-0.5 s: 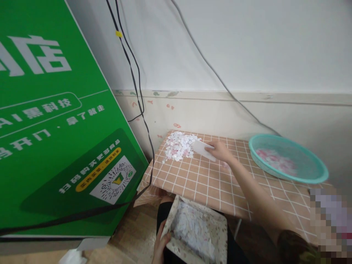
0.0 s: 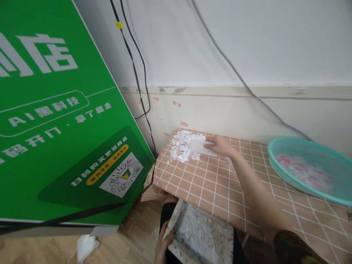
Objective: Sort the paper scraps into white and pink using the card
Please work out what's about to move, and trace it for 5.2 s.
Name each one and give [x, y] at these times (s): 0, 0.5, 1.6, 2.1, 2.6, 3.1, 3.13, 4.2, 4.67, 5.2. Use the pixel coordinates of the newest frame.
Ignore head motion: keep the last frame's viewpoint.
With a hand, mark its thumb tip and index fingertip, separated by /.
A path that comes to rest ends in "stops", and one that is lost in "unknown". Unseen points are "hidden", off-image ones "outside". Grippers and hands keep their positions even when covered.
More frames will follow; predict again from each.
white card: [202, 147] [202, 149] [203, 154] [201, 155] [208, 158] [202, 161] stops
right hand: [206, 145]/[204, 145] [207, 146]/[205, 147] [207, 151]/[205, 152] [204, 153]/[202, 154] [209, 155]/[206, 156] [203, 158]/[204, 160] [203, 158]/[204, 160] [203, 155]/[201, 157] [200, 158]/[198, 159] [203, 157]/[201, 159]

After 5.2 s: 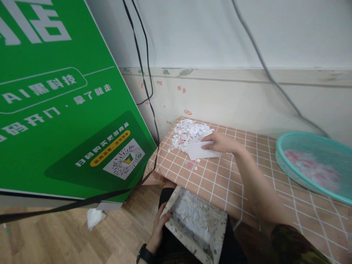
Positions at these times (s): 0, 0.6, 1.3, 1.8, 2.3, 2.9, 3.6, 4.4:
white card: [202, 150] [213, 148] [214, 147] [214, 145] [220, 148] [216, 152] [214, 152] [212, 159]
right hand: [205, 147]/[203, 149] [214, 146]/[211, 146] [215, 143]/[213, 144] [216, 142]/[213, 143] [222, 143]/[219, 144] [217, 148]/[213, 149] [216, 149]/[213, 149] [212, 154]/[208, 155]

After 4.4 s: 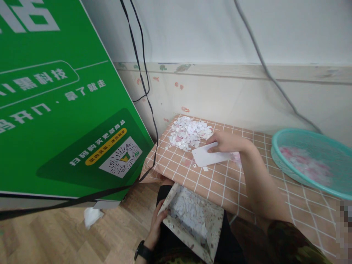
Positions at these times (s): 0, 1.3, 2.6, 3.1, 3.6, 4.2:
white card: [209, 155] [222, 146] [214, 154] [214, 152] [219, 173] [208, 184]
right hand: [210, 151]/[205, 152] [227, 142]/[225, 138] [222, 159]/[219, 155] [225, 161]/[221, 155] [231, 186]/[224, 176] [228, 202]/[213, 188]

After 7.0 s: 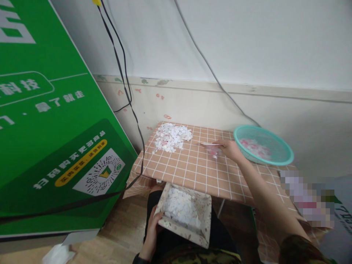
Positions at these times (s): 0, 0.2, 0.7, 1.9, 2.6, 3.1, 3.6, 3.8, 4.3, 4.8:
white card: [211, 144] [214, 143] [194, 145] [179, 142] [180, 143] [177, 141] [176, 143] [176, 144] [175, 148] [176, 148]
right hand: [218, 145]/[212, 144] [219, 145]/[214, 142] [199, 142]/[197, 138] [183, 139]/[180, 139] [184, 139]/[180, 140] [181, 139]/[177, 140] [181, 141]/[177, 141] [179, 142]/[175, 142] [178, 146]/[175, 147] [179, 146]/[176, 147]

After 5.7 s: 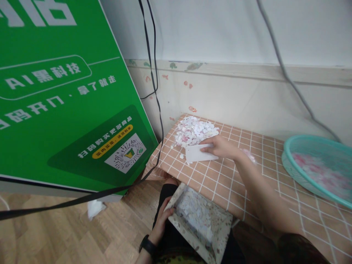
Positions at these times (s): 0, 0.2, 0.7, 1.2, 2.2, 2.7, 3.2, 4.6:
white card: [200, 153] [199, 150] [200, 151] [197, 150] [200, 150] [191, 149] [191, 152] [196, 158]
right hand: [203, 149]/[198, 148] [202, 148]/[197, 147] [201, 148]/[196, 147] [200, 148]/[195, 147] [203, 147]/[198, 146] [197, 147]/[191, 146] [197, 149]/[191, 148] [199, 155]/[193, 155]

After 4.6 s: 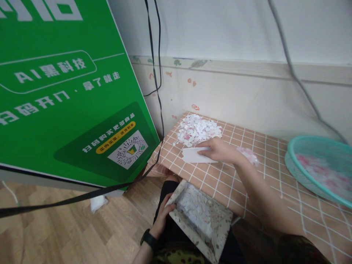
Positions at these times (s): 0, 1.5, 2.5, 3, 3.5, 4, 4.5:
white card: [198, 155] [201, 152] [205, 152] [194, 148] [190, 152] [189, 154] [186, 158]
speckled rectangular tray: [200, 218] [200, 218] [200, 218] [200, 217] [191, 208] [183, 200] [181, 200]
right hand: [201, 152]/[195, 152] [204, 149]/[197, 148] [208, 148]/[202, 149] [198, 146]/[193, 144] [196, 153]/[195, 154] [196, 157]/[195, 157] [193, 161]/[193, 162]

